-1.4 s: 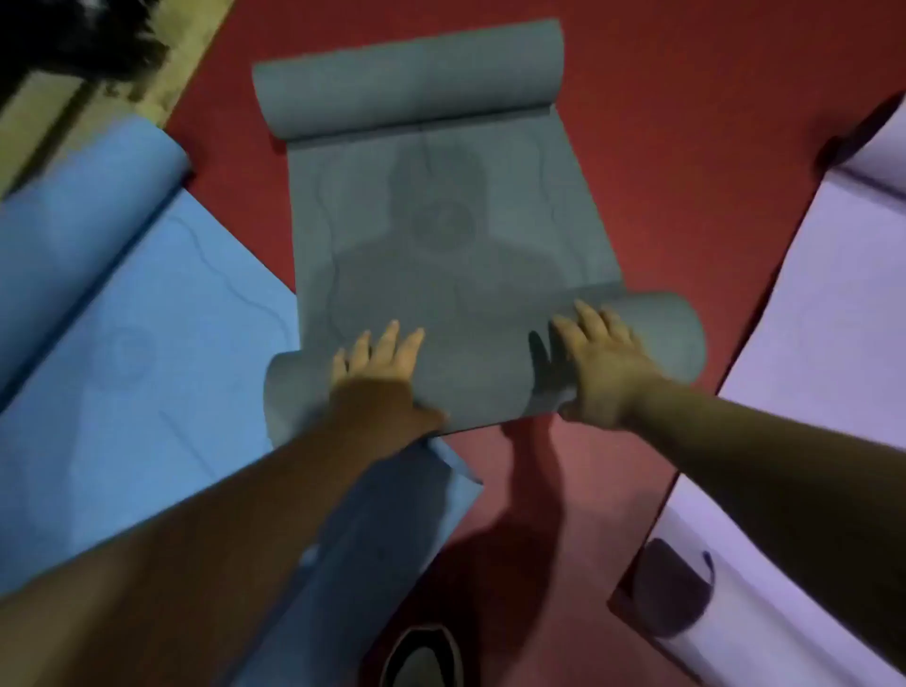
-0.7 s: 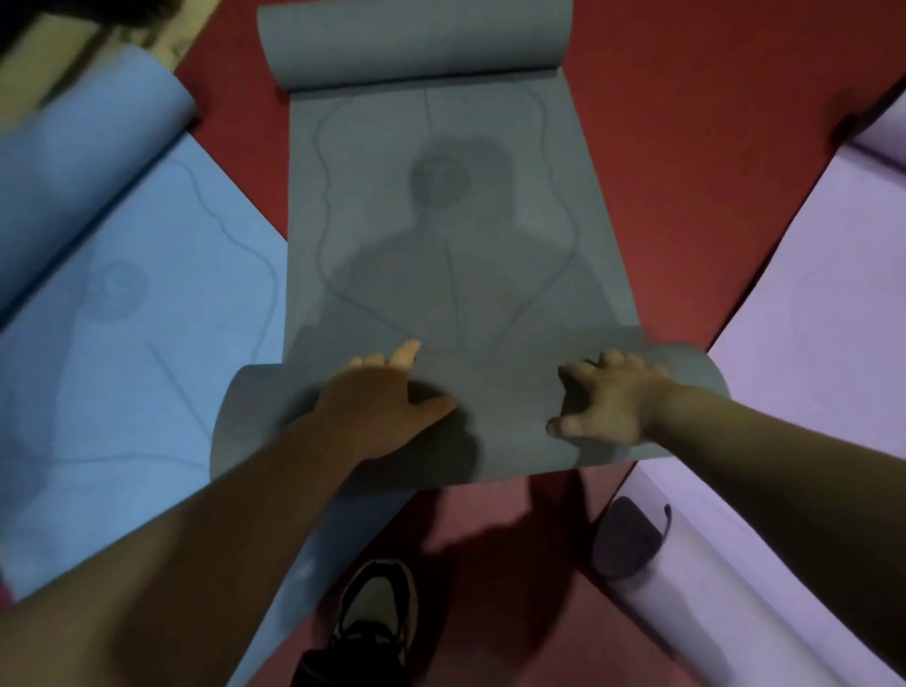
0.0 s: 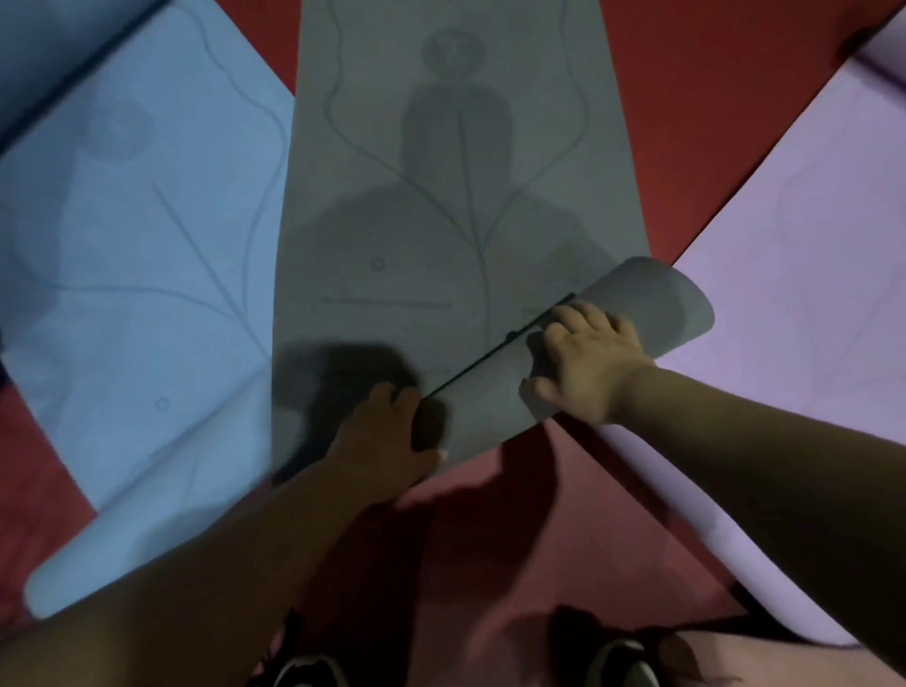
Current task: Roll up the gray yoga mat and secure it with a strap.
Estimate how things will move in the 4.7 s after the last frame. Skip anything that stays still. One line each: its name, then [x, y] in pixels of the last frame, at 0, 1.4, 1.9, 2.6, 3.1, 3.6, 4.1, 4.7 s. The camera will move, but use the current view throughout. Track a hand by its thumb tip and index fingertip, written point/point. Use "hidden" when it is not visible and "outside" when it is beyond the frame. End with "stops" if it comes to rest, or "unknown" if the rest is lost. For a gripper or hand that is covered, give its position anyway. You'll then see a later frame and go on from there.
gray yoga mat: [460, 212] [434, 355] [428, 349] [430, 356] [432, 373] [434, 364] stops
left hand: [444, 454]/[415, 401] [408, 581]/[398, 519] [401, 555]/[393, 510] [351, 541]/[330, 523] [367, 555]/[355, 538] [370, 542]/[355, 518] [364, 556]/[352, 532] [358, 538]/[341, 528]
right hand: [526, 381]/[546, 343] [538, 566]/[551, 537] [493, 570]/[509, 544] [494, 560]/[515, 555] [501, 571]/[508, 565] [503, 552]/[508, 537] [500, 576]/[511, 545] [499, 553]/[512, 532]

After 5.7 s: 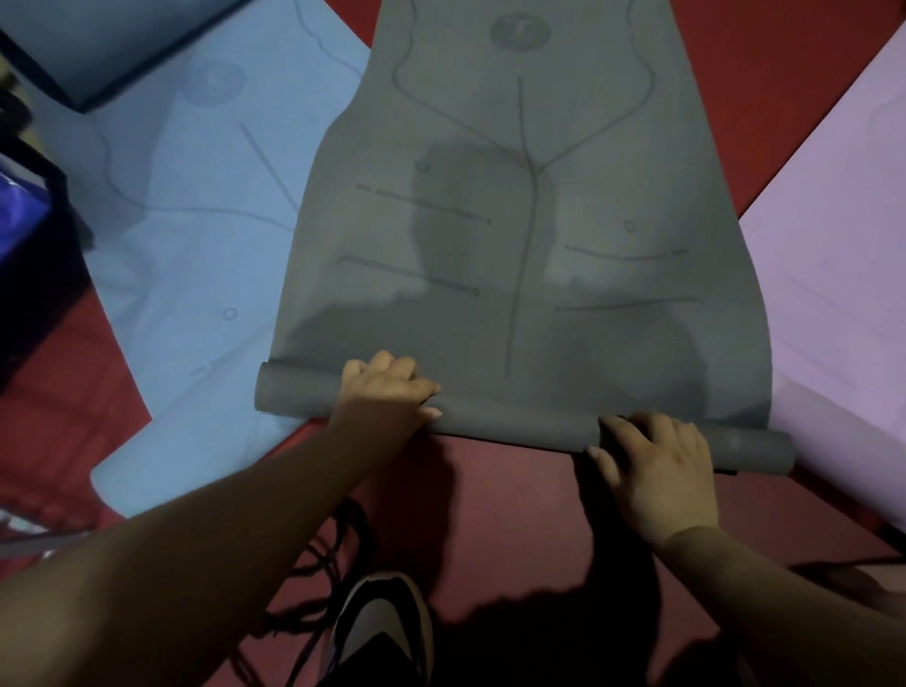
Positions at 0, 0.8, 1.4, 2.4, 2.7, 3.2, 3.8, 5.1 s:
gray yoga mat: [531, 212] [528, 210] [531, 210] [532, 251] [530, 261] stops
left hand: [429, 425]/[421, 395] [433, 419]/[424, 371] [420, 423]/[420, 373] [442, 480]/[430, 456] [442, 479]/[437, 427] [441, 470]/[441, 432] [448, 460]/[442, 411] [443, 454]/[435, 407]
right hand: [597, 450]/[615, 426] [601, 447]/[617, 408] [602, 425]/[610, 397] [630, 509]/[614, 460] [626, 532]/[632, 486] [616, 533]/[629, 482] [615, 499]/[632, 467] [582, 467]/[608, 420]

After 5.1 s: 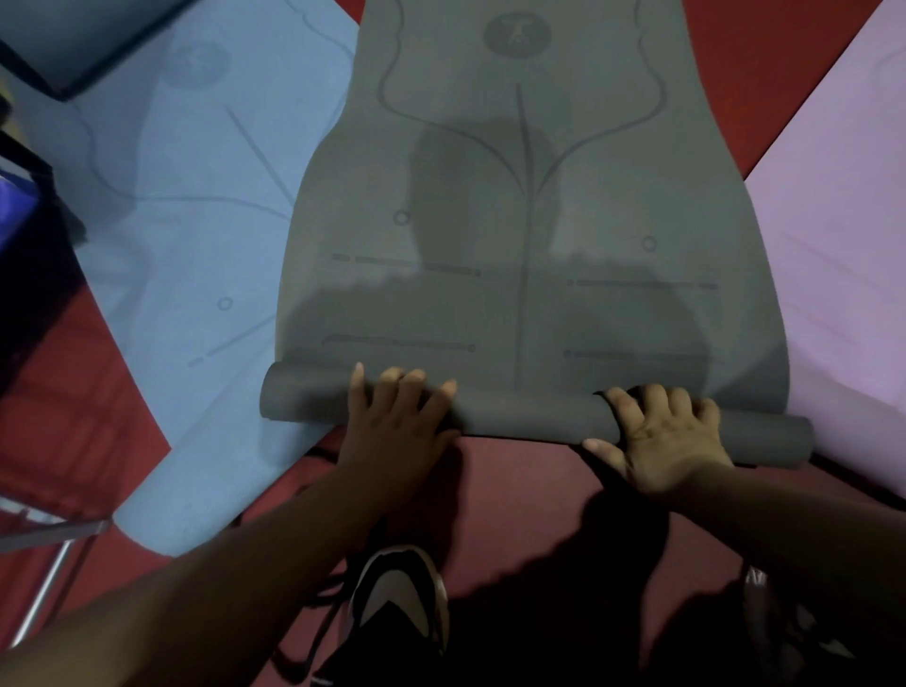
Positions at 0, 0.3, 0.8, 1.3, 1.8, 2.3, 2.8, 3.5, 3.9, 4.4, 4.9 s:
gray yoga mat: [527, 234] [526, 228] [528, 221] [528, 218] [526, 215] [527, 218] [527, 209] [530, 193] [530, 236] [530, 255] [520, 264]
left hand: [450, 429]/[440, 384] [447, 417]/[437, 375] [446, 421]/[440, 365] [437, 411]/[436, 359] [450, 388]/[432, 350] [448, 400]/[434, 343] [453, 382]/[440, 321] [456, 360]/[444, 307] [448, 451]/[472, 389] [467, 471]/[484, 397] [454, 475]/[480, 417]
right hand: [588, 436]/[613, 389] [591, 432]/[618, 389] [586, 424]/[609, 376] [594, 419]/[616, 386] [599, 409]/[620, 369] [588, 393]/[614, 362] [594, 387]/[612, 349] [621, 390]/[622, 340] [642, 492]/[609, 408] [643, 495]/[624, 422] [609, 486]/[597, 423]

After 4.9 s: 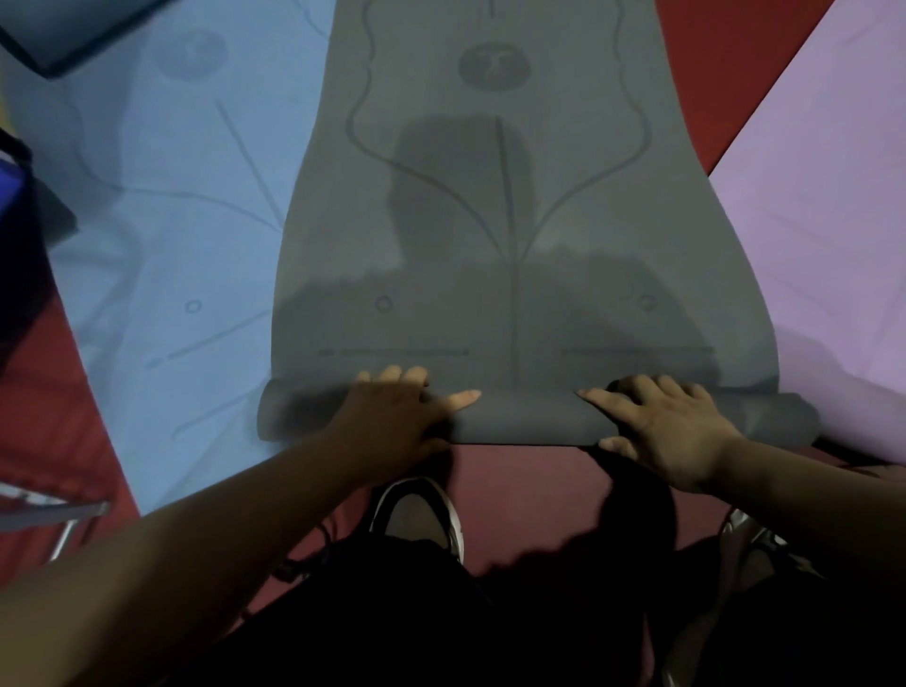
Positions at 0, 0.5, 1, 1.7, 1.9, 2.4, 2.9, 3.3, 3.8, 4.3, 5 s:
gray yoga mat: [510, 234] [508, 228] [510, 225] [504, 220] [506, 220] [503, 213] [507, 211] [509, 203] [508, 187] [508, 184] [509, 174]
left hand: [453, 438]/[476, 383] [451, 420]/[473, 374] [448, 428]/[457, 375] [438, 421]/[452, 364] [445, 404]/[459, 349] [449, 398]/[442, 342] [448, 395]/[455, 339] [450, 371]/[453, 327] [452, 365]/[446, 315] [450, 378]/[444, 310] [450, 354]/[448, 299]
right hand: [600, 443]/[587, 387] [583, 428]/[589, 375] [591, 420]/[595, 374] [583, 408]/[593, 363] [582, 411]/[597, 368] [583, 399]/[596, 353] [577, 386]/[587, 345] [581, 386]/[594, 344] [582, 370]/[594, 329] [580, 363]/[590, 323] [584, 353]/[593, 311]

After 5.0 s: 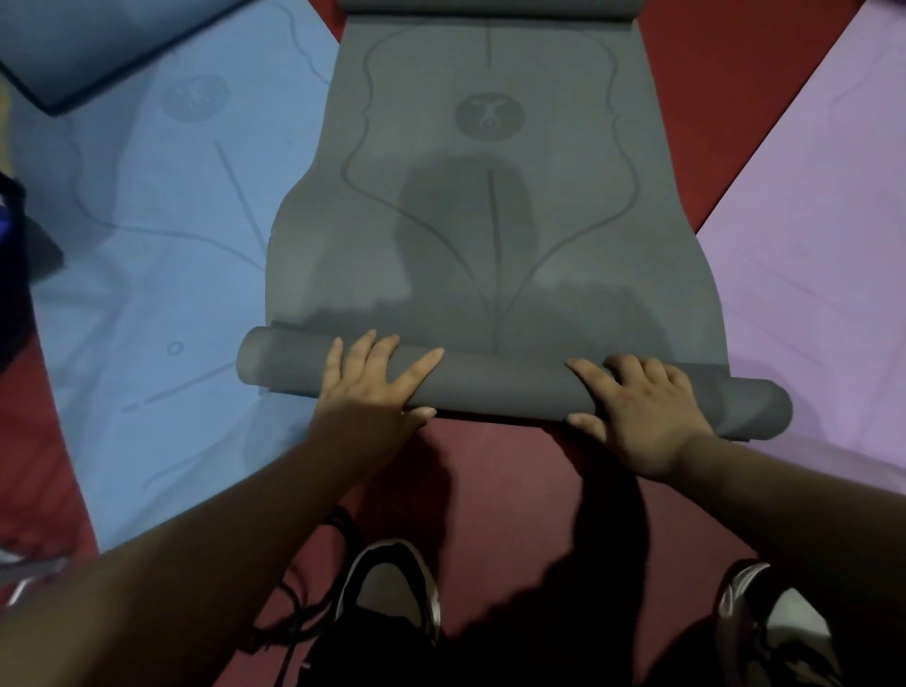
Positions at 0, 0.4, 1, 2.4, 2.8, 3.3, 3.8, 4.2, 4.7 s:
gray yoga mat: [495, 229] [493, 217] [496, 207] [503, 268] [503, 269] [502, 266] [503, 265] [502, 260] [503, 252]
left hand: [432, 410]/[432, 352] [435, 373]/[435, 320] [439, 362]/[448, 306] [456, 493]/[465, 420] [457, 489]/[453, 419] [454, 480]/[447, 414] [452, 472]/[438, 410] [454, 463]/[442, 400] [441, 448]/[440, 388]
right hand: [570, 413]/[582, 366] [575, 397]/[581, 348] [560, 395]/[567, 336] [592, 504]/[607, 447] [590, 488]/[591, 423] [582, 497]/[598, 437] [583, 471]/[598, 421] [584, 469]/[604, 422] [584, 453]/[604, 402]

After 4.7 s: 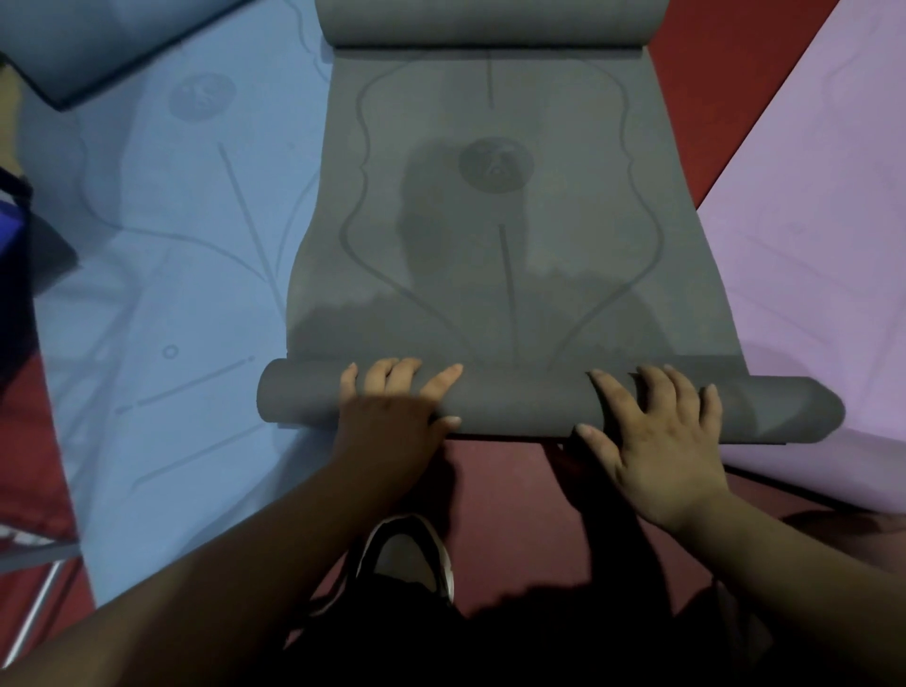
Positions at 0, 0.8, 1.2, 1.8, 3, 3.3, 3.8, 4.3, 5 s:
gray yoga mat: [504, 234] [504, 221] [520, 190] [523, 197] [527, 184] [524, 182] [526, 180] [526, 171] [530, 153]
left hand: [450, 425]/[447, 368] [446, 411]/[450, 354] [443, 403]/[463, 337] [474, 393]/[461, 333] [490, 362]/[467, 313] [493, 350]/[480, 298] [495, 366]/[479, 310] [500, 325]/[488, 269] [500, 312]/[484, 249]
right hand: [587, 424]/[605, 376] [587, 410]/[596, 360] [590, 390]/[592, 347] [589, 389]/[591, 353] [583, 359]/[593, 316] [577, 347]/[587, 301] [570, 344]/[584, 296] [571, 331]/[587, 282] [574, 314]/[584, 265]

